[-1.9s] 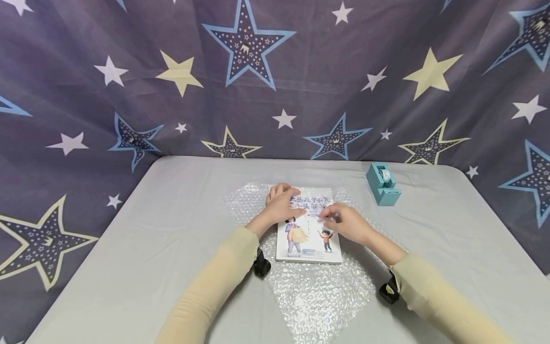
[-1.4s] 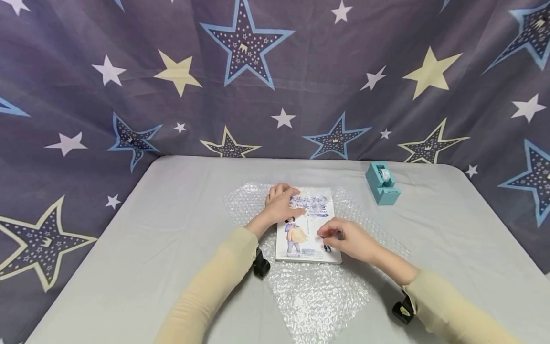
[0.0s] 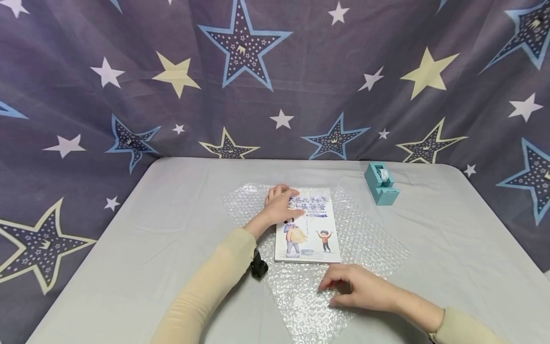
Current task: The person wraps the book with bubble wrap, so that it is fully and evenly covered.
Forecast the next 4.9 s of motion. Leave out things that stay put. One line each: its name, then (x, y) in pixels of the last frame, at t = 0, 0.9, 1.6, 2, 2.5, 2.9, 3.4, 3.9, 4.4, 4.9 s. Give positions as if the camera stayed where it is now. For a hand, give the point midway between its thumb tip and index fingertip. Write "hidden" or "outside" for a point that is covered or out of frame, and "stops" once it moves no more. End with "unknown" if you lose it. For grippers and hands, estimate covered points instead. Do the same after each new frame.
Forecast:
clear bubble wrap sheet: (313, 255) (313, 255) (313, 255) (313, 255) (313, 252) (313, 245) (312, 234) (312, 232) stops
right hand: (318, 297) (319, 308) (319, 313) (317, 308) (319, 297) (317, 281) (319, 261) (319, 245) (320, 236) (320, 226)

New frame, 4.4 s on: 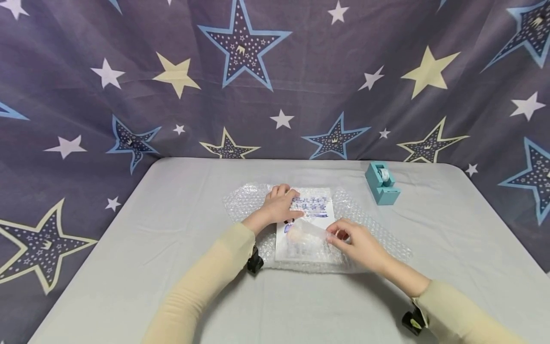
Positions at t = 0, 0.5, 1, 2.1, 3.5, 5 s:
right hand: (320, 236) (320, 226) (321, 219) (320, 221) (321, 221) (353, 228)

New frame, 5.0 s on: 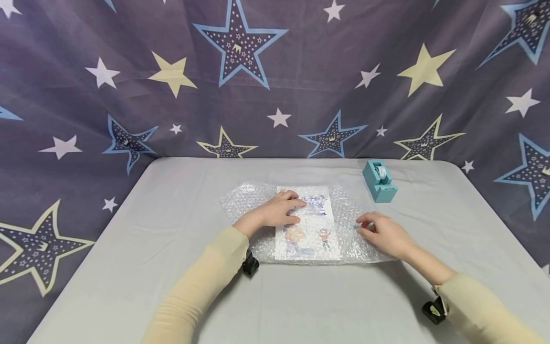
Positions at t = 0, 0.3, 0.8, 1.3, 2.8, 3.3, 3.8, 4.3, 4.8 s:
clear bubble wrap sheet: (309, 226) (309, 226) (310, 226) (310, 226) (308, 225) (304, 224) (299, 224) (292, 224) (286, 224)
right hand: (351, 226) (367, 228) (378, 227) (381, 232) (372, 216) (357, 210) (336, 214) (314, 218) (298, 225)

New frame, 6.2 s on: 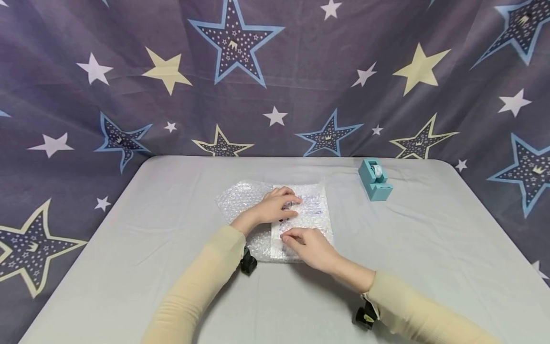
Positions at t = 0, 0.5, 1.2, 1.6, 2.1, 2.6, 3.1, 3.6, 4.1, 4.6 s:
left hand: (295, 207) (295, 208) (293, 208) (292, 207) (290, 206) (283, 197) (258, 186) (240, 187) (226, 190) (224, 191)
right hand: (277, 237) (287, 227) (298, 221) stops

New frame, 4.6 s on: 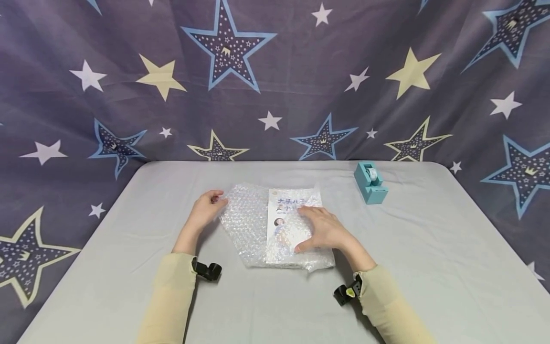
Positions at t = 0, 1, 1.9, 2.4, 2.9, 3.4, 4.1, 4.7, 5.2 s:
clear bubble wrap sheet: (278, 227) (278, 225) (282, 226) (285, 226) (288, 227) (290, 228) (296, 228) stops
left hand: (219, 196) (218, 197) (235, 194) (241, 194) (249, 194) (262, 194) (285, 199) (291, 205) (292, 209)

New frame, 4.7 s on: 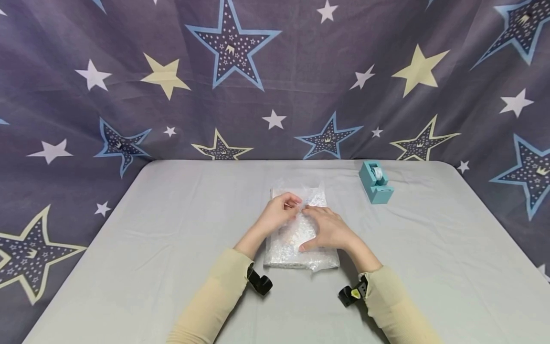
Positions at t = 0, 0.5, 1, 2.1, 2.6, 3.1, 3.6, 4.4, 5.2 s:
left hand: (295, 205) (296, 208) (297, 215) (299, 217) stops
right hand: (296, 228) (298, 226) (305, 221) (348, 197) (371, 185) (379, 182) (376, 186) (373, 188) (372, 188)

